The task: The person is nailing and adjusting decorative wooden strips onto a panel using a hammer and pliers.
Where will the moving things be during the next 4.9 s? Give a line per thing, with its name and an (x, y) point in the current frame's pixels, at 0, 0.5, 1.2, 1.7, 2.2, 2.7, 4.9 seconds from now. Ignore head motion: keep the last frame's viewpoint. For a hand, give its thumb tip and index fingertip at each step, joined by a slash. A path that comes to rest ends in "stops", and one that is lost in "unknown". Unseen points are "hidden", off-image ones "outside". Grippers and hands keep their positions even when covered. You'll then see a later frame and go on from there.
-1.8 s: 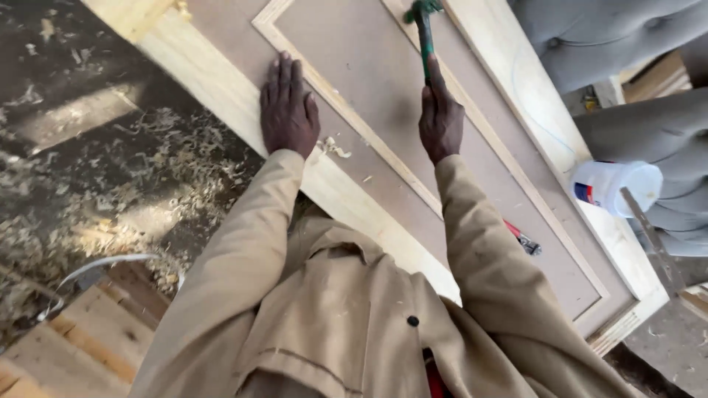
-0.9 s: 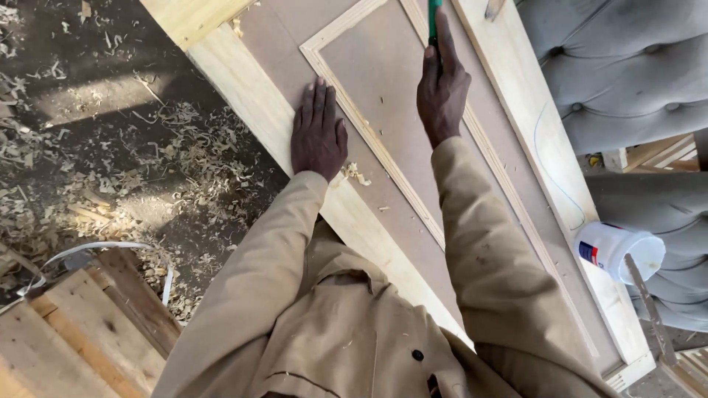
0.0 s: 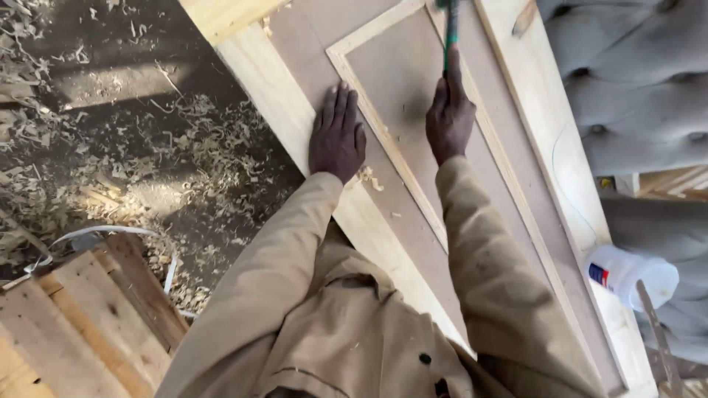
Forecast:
green claw hammer: (451, 33) (426, 29) (445, 22) (417, 31) (384, 64) (381, 63) (397, 164)
left hand: (359, 121)/(350, 88) (359, 123)/(350, 89) (358, 123)/(349, 90) (358, 127)/(337, 88) (356, 126)/(338, 86) (345, 127)/(339, 89) (319, 74)/(314, 74)
right hand: (449, 76)/(460, 43) (425, 73)/(429, 40) (432, 74)/(443, 41) (411, 80)/(410, 52) (386, 110)/(384, 78) (387, 108)/(384, 77) (384, 201)/(403, 170)

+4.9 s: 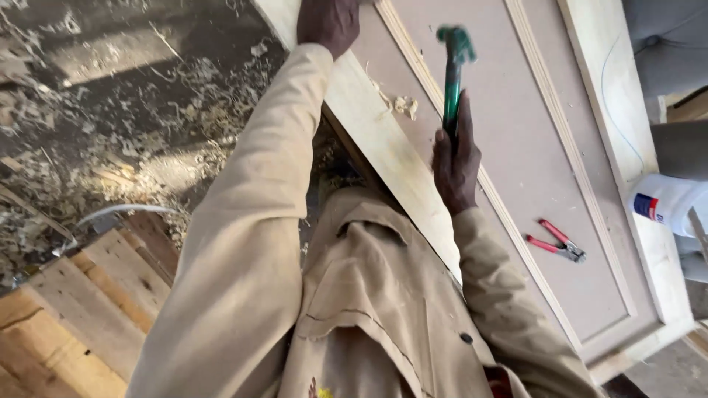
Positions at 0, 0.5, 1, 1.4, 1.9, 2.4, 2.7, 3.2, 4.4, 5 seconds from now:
green claw hammer: (452, 88) (465, 95) (452, 106) (499, 150) (524, 223) (547, 208) stops
red-handled cutting pliers: (558, 243) (558, 243) (558, 243) (558, 243) (558, 243) (558, 243) (562, 243) (476, 209) (480, 209) (487, 205)
left hand: (350, 5)/(344, 8) (326, 20)/(337, 9) unknown
right hand: (445, 127)/(465, 90) (449, 143)/(456, 115) (443, 142)/(455, 113) (485, 188)/(500, 161) (492, 249)/(513, 232) (541, 232)/(546, 237) (555, 242)/(563, 249) (491, 236)/(488, 240) (500, 214)/(468, 225) (498, 216)/(474, 230)

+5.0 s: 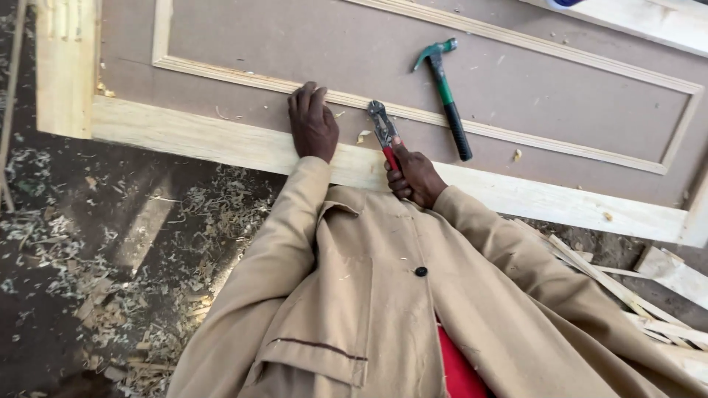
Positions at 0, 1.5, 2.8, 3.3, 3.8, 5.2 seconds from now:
green claw hammer: (447, 95) (395, 135) hidden hidden (440, 150) (402, 142)
red-handled cutting pliers: (386, 137) (534, 63) stops
left hand: (323, 107)/(327, 93) (324, 114)/(334, 90) (375, 157)/(378, 127) (385, 148)/(388, 118) (373, 131)/(368, 101) (283, 98)/(271, 78)
right hand: (396, 139)/(390, 165) (402, 162)/(411, 168) unknown

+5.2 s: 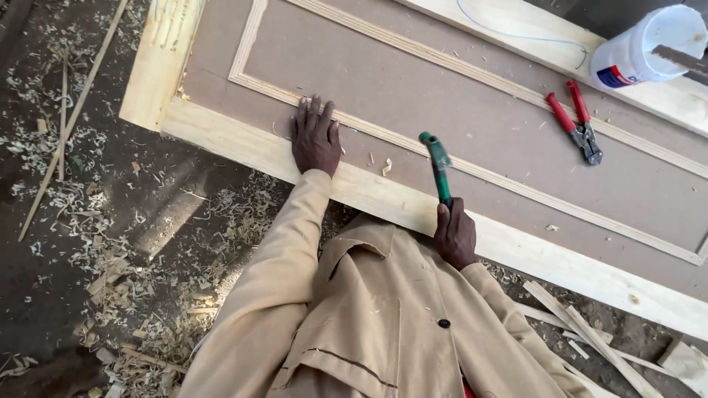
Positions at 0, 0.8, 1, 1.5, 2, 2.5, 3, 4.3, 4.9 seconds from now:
green claw hammer: (440, 179) (521, 186) (531, 217) (544, 220) (628, 252) outside outside outside (685, 229)
left hand: (338, 122)/(331, 103) (339, 124)/(334, 104) (341, 123)/(337, 105) (345, 125)/(346, 106) (383, 144)/(384, 126) (457, 171)/(454, 154) (463, 165)/(447, 149) (461, 162)/(450, 147) (451, 153)/(453, 152)
right hand: (443, 204)/(447, 210) (517, 208)/(497, 219) (515, 242)/(505, 248) (538, 239)/(520, 253) (615, 272)/(593, 277) (686, 293)/(652, 291) (667, 290)/(676, 291) outside (659, 241)/(652, 249)

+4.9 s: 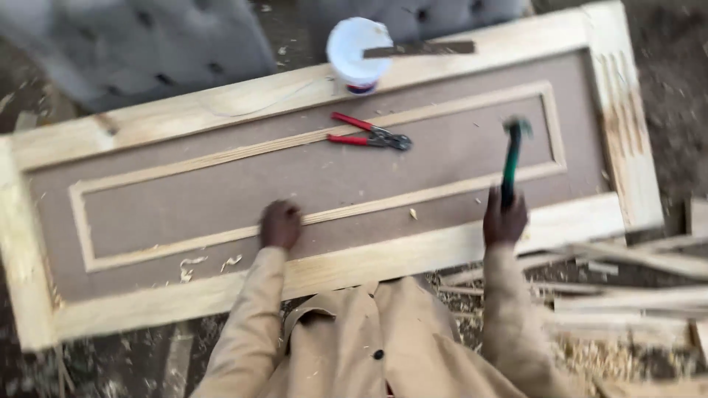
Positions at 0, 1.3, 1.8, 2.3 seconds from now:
green claw hammer: (510, 164) (336, 309) hidden hidden
red-handled cutting pliers: (371, 134) (358, 310) outside outside
left hand: (295, 216)/(298, 212) (225, 266)/(185, 258) (228, 351)/(246, 329) (67, 308)/(66, 299)
right hand: (494, 188)/(503, 193) (315, 325)/(319, 320) unknown

